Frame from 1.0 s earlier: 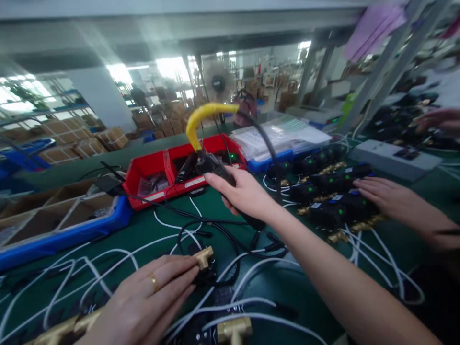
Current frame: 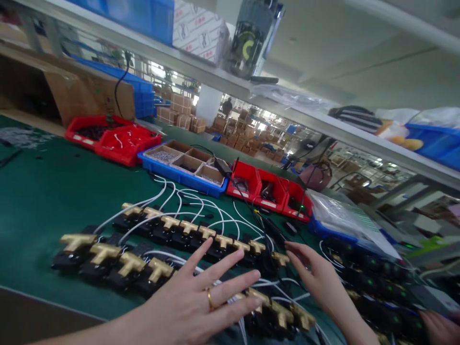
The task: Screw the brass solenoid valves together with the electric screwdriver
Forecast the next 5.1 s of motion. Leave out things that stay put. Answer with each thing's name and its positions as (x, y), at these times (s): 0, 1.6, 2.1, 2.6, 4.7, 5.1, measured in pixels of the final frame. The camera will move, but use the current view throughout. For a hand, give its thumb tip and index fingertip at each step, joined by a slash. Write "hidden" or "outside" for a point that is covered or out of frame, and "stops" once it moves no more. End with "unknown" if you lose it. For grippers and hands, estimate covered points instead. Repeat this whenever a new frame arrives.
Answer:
left hand: (217, 332)/(260, 301) outside outside (112, 245)/(123, 228) (123, 223)/(135, 214) (144, 233)/(143, 217)
right hand: (287, 253)/(283, 247) outside outside (226, 291)/(230, 268) unknown

